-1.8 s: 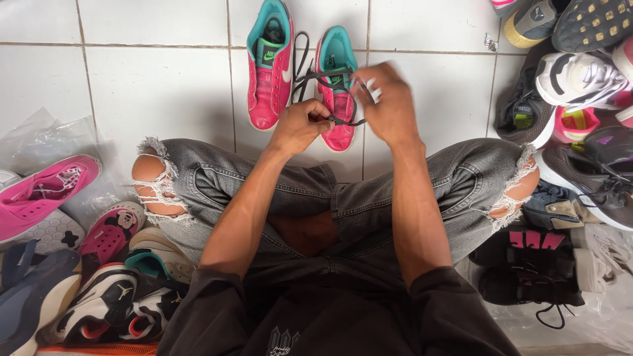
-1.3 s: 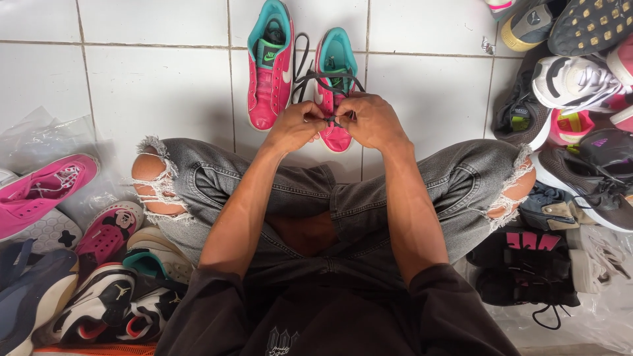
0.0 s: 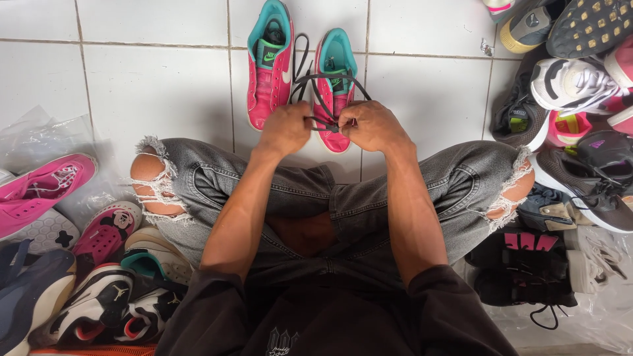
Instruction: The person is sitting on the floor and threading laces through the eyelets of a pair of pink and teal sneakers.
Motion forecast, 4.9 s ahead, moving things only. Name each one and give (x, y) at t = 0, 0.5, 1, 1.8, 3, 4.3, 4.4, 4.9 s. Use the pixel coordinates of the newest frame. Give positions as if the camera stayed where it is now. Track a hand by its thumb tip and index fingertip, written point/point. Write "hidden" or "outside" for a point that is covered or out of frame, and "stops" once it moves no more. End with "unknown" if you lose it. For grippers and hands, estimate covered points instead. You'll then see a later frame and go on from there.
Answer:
black shoelace: (324, 105) (323, 104) (327, 110) (329, 109) (314, 108) (339, 109) (338, 112) (329, 118)
left hand: (311, 121)/(307, 120) (303, 119)/(300, 117) (316, 121)/(318, 120) (319, 110)/(322, 111) (317, 88)/(317, 77) (323, 91)/(335, 83) (321, 89)/(330, 79) (328, 95)/(325, 91)
right hand: (344, 129)/(343, 132) (346, 126)/(345, 130) (344, 126)/(341, 128) (354, 127)/(346, 133) (339, 143)/(335, 138) (344, 97)/(334, 96) (335, 105)/(326, 105) (337, 91)/(337, 79)

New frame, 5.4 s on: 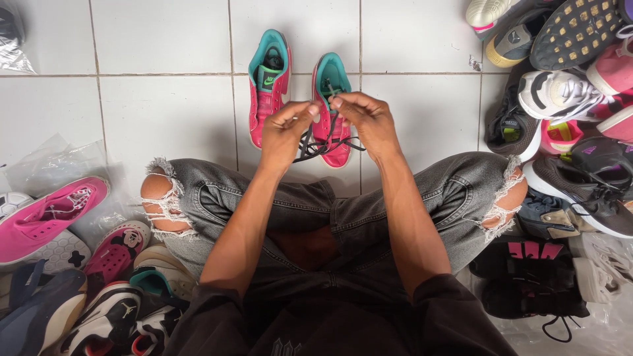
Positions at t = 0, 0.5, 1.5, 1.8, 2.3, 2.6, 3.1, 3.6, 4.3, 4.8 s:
black shoelace: (320, 136) (317, 133) (316, 139) (317, 128) (320, 115) (322, 114) (328, 141) (324, 124) (329, 110) (328, 120)
left hand: (317, 108)/(317, 103) (319, 107)/(321, 97) (316, 109)/(319, 99) (296, 101)/(299, 93) (255, 85)/(259, 79) (283, 94)/(270, 83) (322, 121)/(331, 115) (303, 109)/(311, 104) (292, 103)/(286, 81) (322, 117)/(331, 108)
right hand: (334, 102)/(333, 97) (322, 114)/(319, 106) (319, 115)/(310, 106) (322, 115)/(317, 130) (330, 117)/(330, 132) (332, 114)/(331, 130) (333, 119)/(334, 136) (330, 128)/(329, 144) (341, 116)/(336, 132) (330, 123)/(326, 142)

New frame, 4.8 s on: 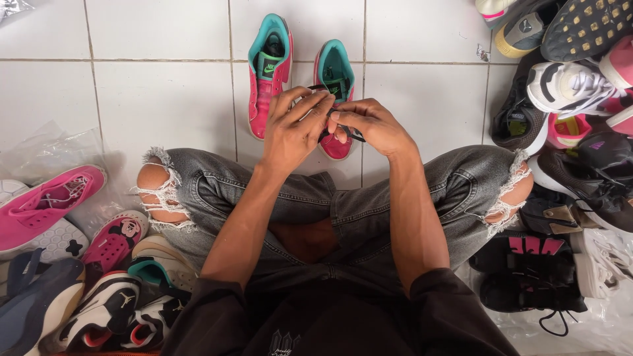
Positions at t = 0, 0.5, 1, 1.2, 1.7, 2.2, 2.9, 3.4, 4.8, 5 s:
black shoelace: (331, 111) (321, 96) (329, 107) (332, 105) (322, 103) (320, 101) (328, 94) (328, 112) (327, 123) (327, 120)
left hand: (325, 108)/(335, 98) (266, 81)/(269, 70) (326, 109)/(336, 94) (325, 108)/(336, 100) (305, 96)/(314, 90) (294, 87)/(302, 80) (314, 98)/(315, 94) (330, 108)/(331, 103) (322, 105)/(324, 111) (319, 101)/(324, 108)
right hand: (333, 115)/(329, 134) (340, 106)/(337, 123) (334, 106)/(331, 124) (337, 108)/(332, 125) (333, 113)/(330, 130) (331, 112)/(328, 125) (351, 91)/(342, 94) (332, 115)/(323, 116) (352, 134)/(356, 134) (344, 142)/(354, 133)

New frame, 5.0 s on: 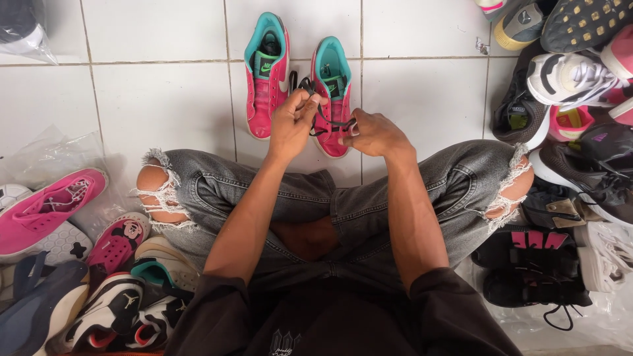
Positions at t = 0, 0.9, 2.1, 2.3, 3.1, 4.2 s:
left hand: (316, 99)/(321, 106) (305, 90)/(312, 89) (314, 128)/(316, 126) (314, 128)/(310, 132) (316, 133)/(313, 133) (313, 134)/(311, 134)
right hand: (342, 140)/(353, 130) (353, 131)/(354, 133) (336, 132)/(344, 135) (342, 131)/(346, 133) (341, 134)/(343, 132) (492, 220)/(492, 217)

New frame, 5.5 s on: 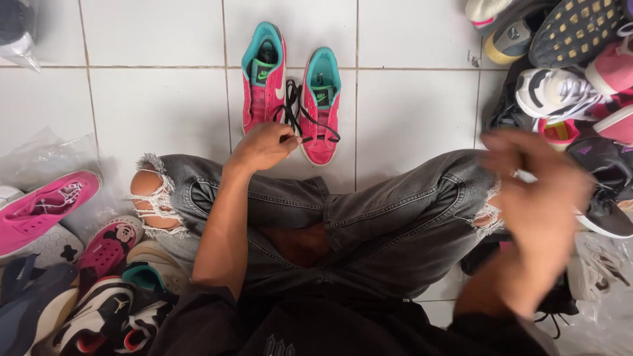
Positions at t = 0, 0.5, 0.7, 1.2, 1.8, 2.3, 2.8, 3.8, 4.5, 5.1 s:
black shoelace: (315, 123) (308, 119) (315, 124) (309, 123) (315, 117) (343, 109) (339, 129) (324, 130) (337, 144) (330, 142)
left hand: (299, 139)/(284, 153) (309, 133)/(308, 132) (322, 131)/(315, 126) (296, 104)/(300, 97) (333, 139)/(339, 136) (360, 172)/(363, 174) (334, 126)/(339, 128) (292, 98)/(306, 99) (331, 134)/(336, 127) outside/(407, 346)
right hand: (502, 148)/(491, 136) (331, 135)/(330, 128) (325, 139)/(328, 132) (333, 145)/(328, 143) (326, 119)/(321, 100) (369, 79)/(371, 66) (342, 129)/(335, 122) (350, 150)/(351, 147) (328, 115)/(320, 106) (339, 116)/(333, 113)

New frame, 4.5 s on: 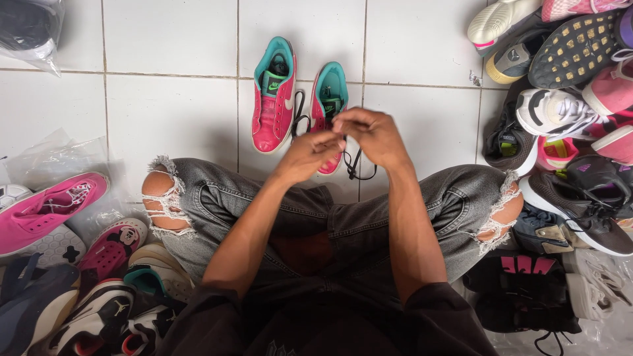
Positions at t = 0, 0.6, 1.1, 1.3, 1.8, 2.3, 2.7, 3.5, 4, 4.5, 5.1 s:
black shoelace: (346, 153) (339, 152) (341, 154) (339, 155) (339, 152) (326, 144) (329, 148) (333, 158) stops
left hand: (342, 144)/(346, 138) (446, 349)/(422, 340) (480, 334)/(479, 337) (481, 316)/(489, 320) (309, 135)/(326, 119) (318, 133)/(321, 128) (318, 133)/(318, 127) (313, 145)/(312, 141) (313, 141)/(313, 140) (307, 136)/(305, 133) (312, 137)/(311, 135)
right hand: (340, 125)/(333, 116) (350, 127)/(344, 124) (347, 132)/(341, 129) (346, 131)/(341, 127) (339, 141)/(337, 137) (331, 139)/(328, 138) (331, 144)/(326, 144) (329, 141)/(322, 140) (322, 136)/(323, 147) stops

